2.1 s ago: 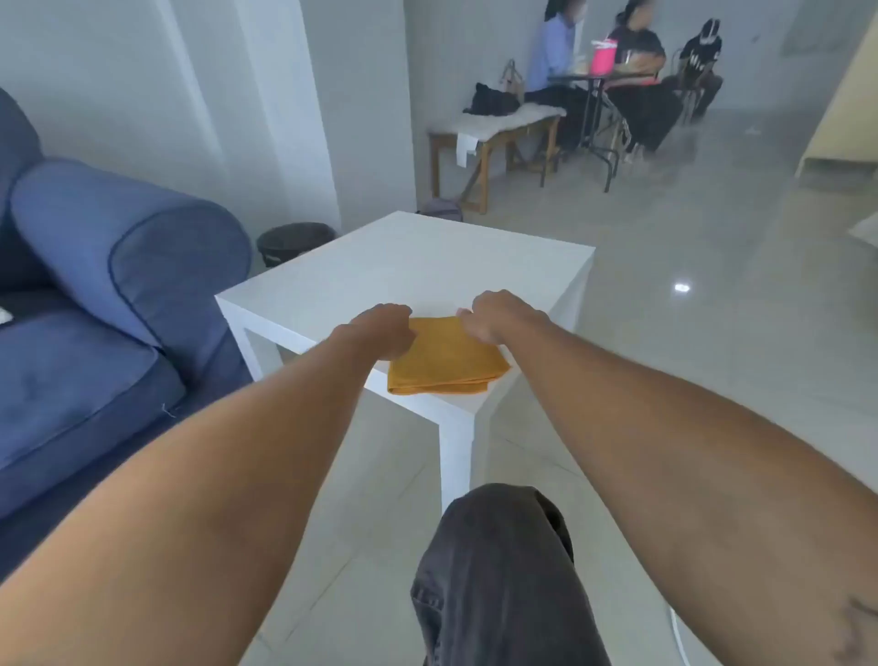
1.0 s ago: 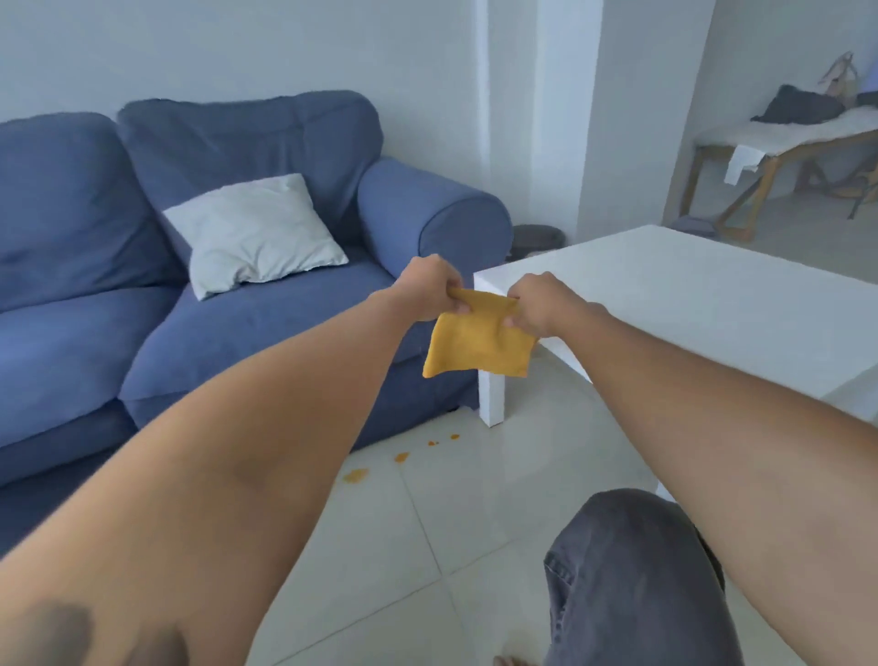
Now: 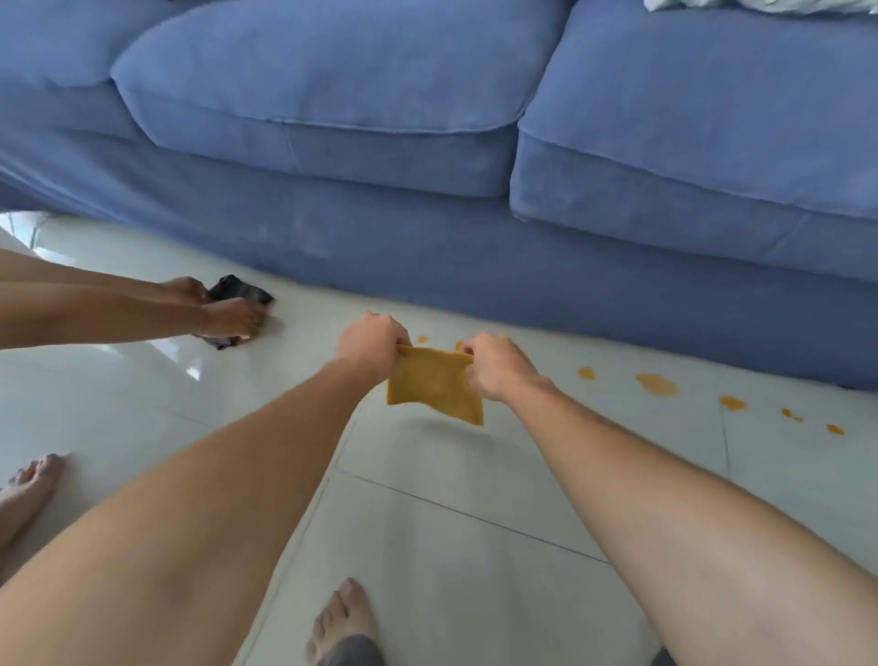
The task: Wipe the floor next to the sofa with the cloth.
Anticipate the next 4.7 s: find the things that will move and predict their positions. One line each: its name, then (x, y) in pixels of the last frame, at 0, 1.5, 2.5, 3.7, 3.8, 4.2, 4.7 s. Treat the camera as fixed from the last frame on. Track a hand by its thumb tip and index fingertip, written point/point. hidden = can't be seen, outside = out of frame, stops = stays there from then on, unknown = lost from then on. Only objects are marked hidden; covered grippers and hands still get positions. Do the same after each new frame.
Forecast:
folded yellow cloth: (436, 382) (412, 435) (425, 452) (496, 461) (482, 458) (515, 361) (546, 484)
left hand: (389, 349)/(408, 349) (443, 436)/(442, 401) (455, 456)/(454, 418) (529, 467)/(527, 429) (512, 463)/(509, 424) (547, 362)/(537, 335) (580, 496)/(578, 455)
right hand: (481, 372)/(470, 377) (515, 427)/(529, 401) (543, 444)/(557, 418) (625, 476)/(641, 453) (631, 482)/(648, 456) (630, 482)/(649, 454) (670, 487)/(689, 465)

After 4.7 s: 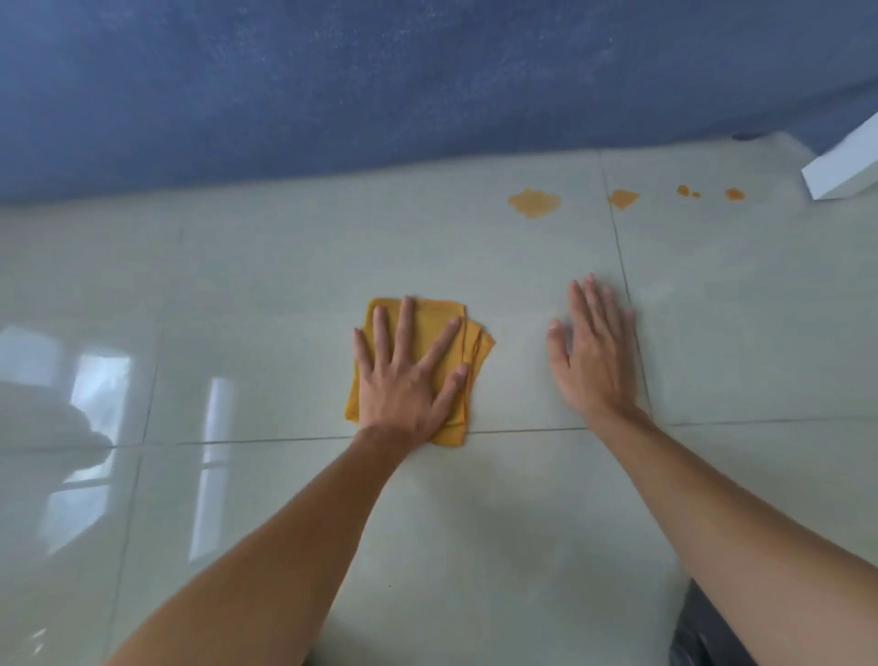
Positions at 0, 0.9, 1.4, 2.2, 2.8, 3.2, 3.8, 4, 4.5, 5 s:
folded yellow cloth: (417, 368) (530, 254) (435, 317) (514, 347) (594, 218) (568, 333) (667, 227) (660, 317) (629, 191) (732, 285)
left hand: (459, 369)/(450, 321) (577, 258)/(569, 217) (475, 312)/(459, 268) (556, 356)/(552, 305) (643, 221)/(636, 182) (606, 350)/(616, 303) (719, 239)/(719, 199) (709, 341)/(722, 296) (685, 184)/(664, 148) (793, 303)/(794, 260)
right hand: (558, 322)/(579, 288) (624, 313)/(646, 282) (654, 342)/(679, 311) (688, 321)/(707, 293) (702, 316)/(722, 287) (746, 324)/(765, 299) (784, 319)/(797, 296) (815, 318)/(829, 295) (793, 327)/(817, 299) (837, 314)/(836, 294)

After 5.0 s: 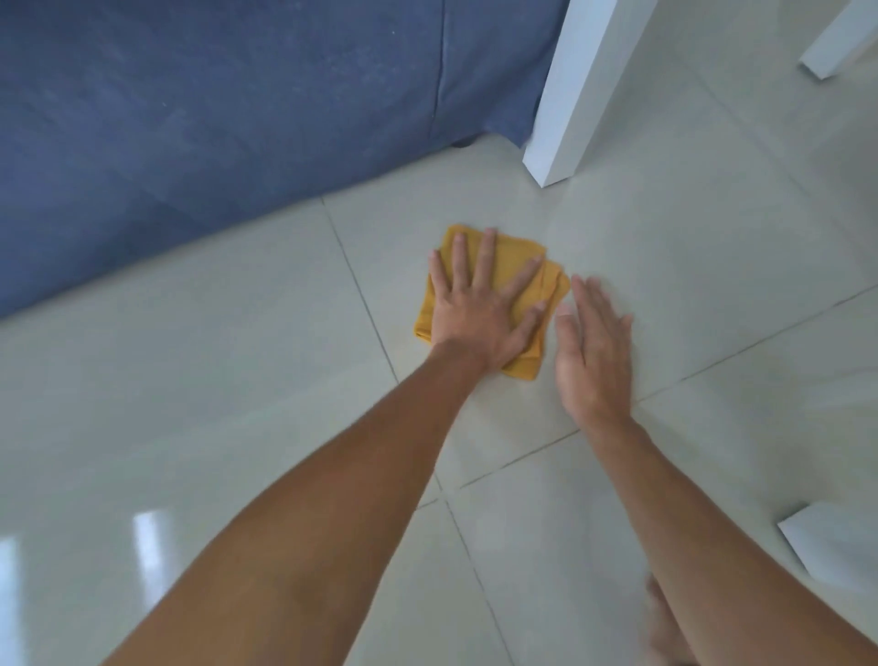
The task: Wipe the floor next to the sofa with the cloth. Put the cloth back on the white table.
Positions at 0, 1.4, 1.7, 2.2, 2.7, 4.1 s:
folded yellow cloth: (490, 299) (21, 537) (294, 489) (300, 489) (259, 562) hidden
left hand: (543, 304)/(535, 257) (80, 501)/(40, 451) (346, 478)/(321, 419) (200, 451)/(221, 407) (163, 505)/(190, 483) unknown
right hand: (569, 311)/(579, 280) (217, 472)/(233, 420) (354, 411)/(370, 367) (319, 424)/(342, 370) (275, 492)/(282, 448) unknown

